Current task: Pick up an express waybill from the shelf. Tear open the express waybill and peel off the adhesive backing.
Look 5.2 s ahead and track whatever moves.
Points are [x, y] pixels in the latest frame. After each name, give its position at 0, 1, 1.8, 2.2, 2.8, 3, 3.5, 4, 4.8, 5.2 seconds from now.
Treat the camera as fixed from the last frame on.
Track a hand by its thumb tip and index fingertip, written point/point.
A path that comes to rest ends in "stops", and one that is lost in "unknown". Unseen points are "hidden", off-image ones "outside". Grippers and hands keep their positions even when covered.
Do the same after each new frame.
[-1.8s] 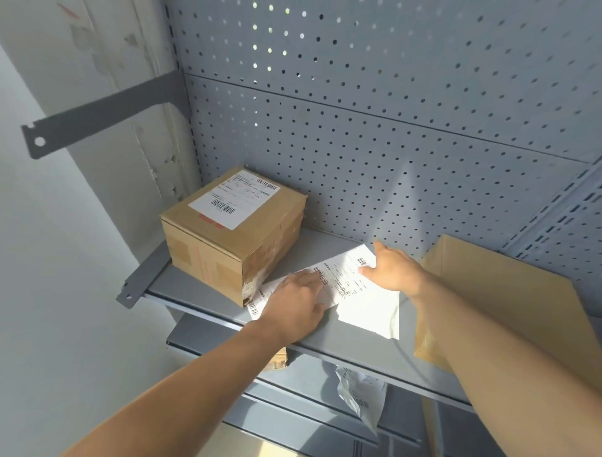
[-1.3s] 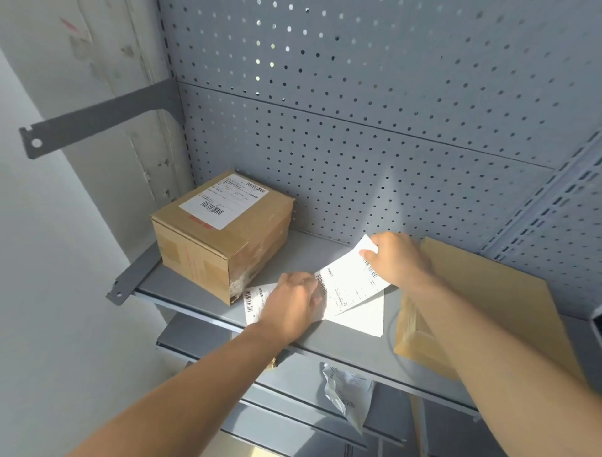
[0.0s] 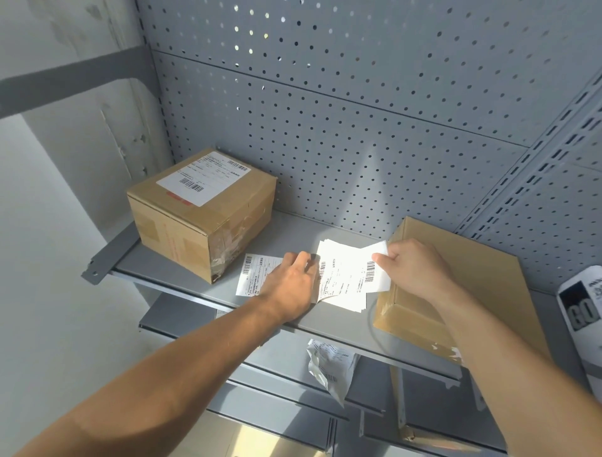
white printed express waybill: [354, 270] [394, 264] [484, 201] [439, 166] [449, 169] [445, 174] [471, 214] [460, 277] [427, 278] [415, 274]
left hand: [306, 281]/[313, 260] [300, 293]/[312, 263] [454, 246]/[450, 249] [402, 214]/[408, 225] [404, 220]/[404, 232] [397, 224]/[399, 236] [418, 245]/[417, 228] [448, 265]/[454, 264] [425, 266]/[422, 278] [401, 254]/[401, 266]
right hand: [378, 254]/[402, 268] [429, 255]/[427, 275] [485, 253]/[469, 249] [488, 262]/[478, 263] [470, 276]/[469, 275] [465, 278]/[465, 281] [478, 280]/[469, 277] [477, 282]/[475, 286] [445, 297]/[447, 302] [458, 303]/[457, 309]

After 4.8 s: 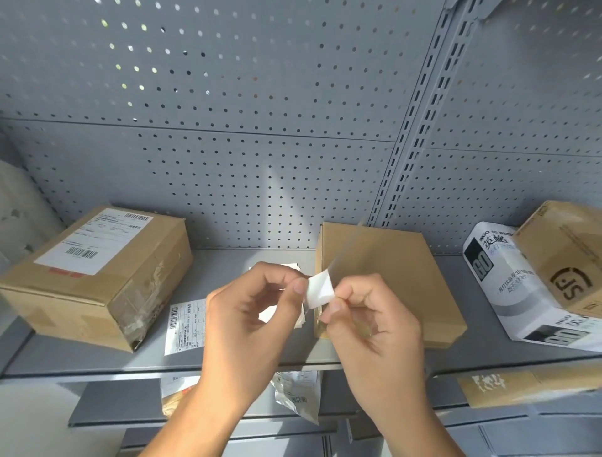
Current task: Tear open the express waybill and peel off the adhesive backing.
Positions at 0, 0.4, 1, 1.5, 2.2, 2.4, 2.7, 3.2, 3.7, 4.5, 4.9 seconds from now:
white printed express waybill: [317, 288] [306, 287] [285, 283] [280, 286] [262, 266] [269, 262] [300, 240] [375, 242] [368, 252] [318, 228] [354, 241]
translucent white backing paper: [326, 288] [336, 288] [340, 283] [360, 289] [396, 277] [413, 274] [481, 284] [490, 265] [457, 256] stops
left hand: [305, 281]/[306, 292] [280, 276]/[286, 286] [244, 268]/[249, 284] [222, 260]/[233, 275] [195, 238]/[213, 255] [204, 236]/[221, 246] [260, 232]/[275, 237] [331, 226]/[349, 239] [329, 234]/[342, 248] [321, 273]/[329, 265] [310, 270]/[305, 245]
right hand: [331, 302]/[332, 308] [349, 302]/[347, 310] [373, 296]/[369, 297] [400, 289]/[403, 288] [433, 293]/[450, 284] [452, 294]/[469, 284] [506, 305]/[525, 301] [513, 271]/[503, 266] [484, 270]/[479, 259] [334, 230]/[329, 238] [381, 233]/[369, 241]

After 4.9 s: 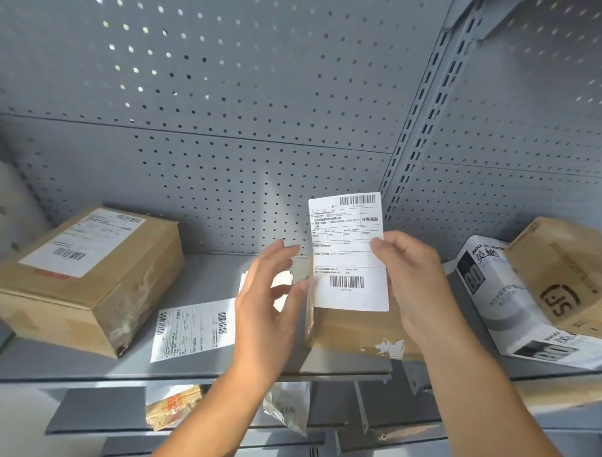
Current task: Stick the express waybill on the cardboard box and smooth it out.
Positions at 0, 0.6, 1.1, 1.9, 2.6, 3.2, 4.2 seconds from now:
white printed express waybill: [348, 252] [388, 269] [396, 277] [376, 265] [372, 273] [371, 274] [369, 279]
left hand: [303, 280]/[298, 254] [347, 282]/[342, 253] [365, 286]/[366, 276] [355, 281]/[355, 262] [349, 289]/[351, 268] [347, 290]/[350, 271] [352, 290]/[347, 256]
right hand: [375, 244]/[362, 252] [416, 261]/[405, 268] [421, 272]/[415, 277] [396, 281]/[397, 263] [394, 291]/[395, 274] [391, 295]/[389, 279] [392, 289]/[402, 272]

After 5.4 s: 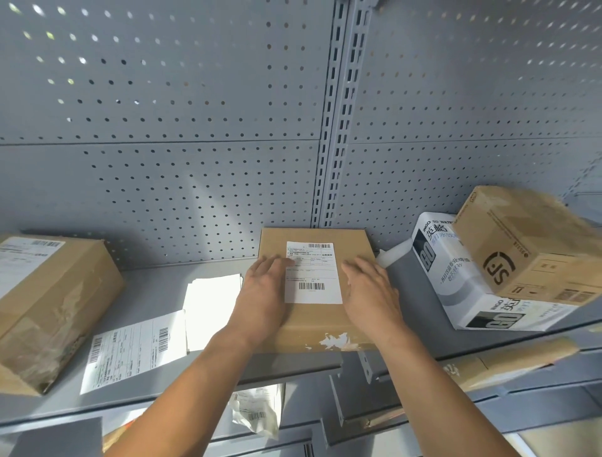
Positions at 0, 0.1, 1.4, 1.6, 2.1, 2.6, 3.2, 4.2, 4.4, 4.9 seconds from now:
left hand: [269, 288]/[289, 260] [270, 282]/[286, 257] [305, 267]/[288, 246] [286, 266]/[291, 248] [303, 257]/[286, 240] [278, 256]/[282, 239] [296, 251]/[283, 233] [283, 239]/[277, 227] [282, 236]/[278, 226] [304, 237]/[277, 231]
right hand: [356, 286]/[345, 261] [348, 276]/[346, 260] [321, 268]/[337, 248] [338, 264]/[338, 249] [306, 258]/[343, 246] [340, 252]/[339, 248] [335, 254]/[340, 248] [333, 239]/[345, 236] [331, 236]/[344, 237] [318, 239]/[347, 235]

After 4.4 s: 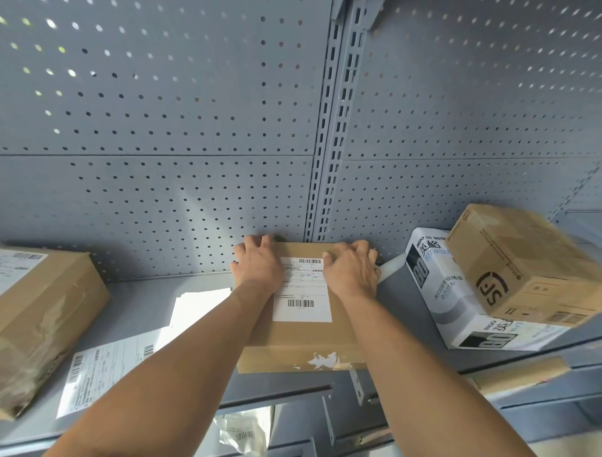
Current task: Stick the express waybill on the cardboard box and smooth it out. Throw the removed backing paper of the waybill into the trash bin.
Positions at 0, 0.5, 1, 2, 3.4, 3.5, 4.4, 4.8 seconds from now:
translucent white backing paper: [392, 266] [392, 266] [392, 266] [392, 266] [383, 268] [391, 258] outside outside
left hand: [274, 251]/[271, 240] [297, 252]/[269, 245] [270, 257]/[272, 239] [280, 279]/[275, 251] [343, 280]/[339, 240] [350, 282]/[346, 242] outside outside
right hand: [324, 252]/[338, 252] [311, 254]/[340, 250] [333, 255]/[338, 251] [352, 265]/[354, 253] [396, 272]/[391, 269] [399, 267]/[398, 259] outside outside

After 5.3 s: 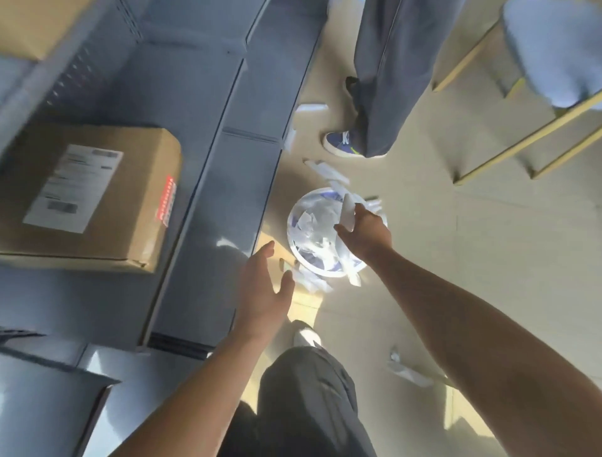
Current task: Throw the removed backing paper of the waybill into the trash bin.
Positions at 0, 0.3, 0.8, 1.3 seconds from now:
translucent white backing paper: [346, 224] [315, 228] [307, 229] [305, 226]
left hand: [286, 273]/[273, 246] [276, 278]/[264, 256] [272, 274]/[261, 255] [270, 278]/[259, 252]
right hand: [337, 224]/[354, 210] [310, 238]/[326, 220] [304, 242]/[318, 218] [300, 252]/[312, 225]

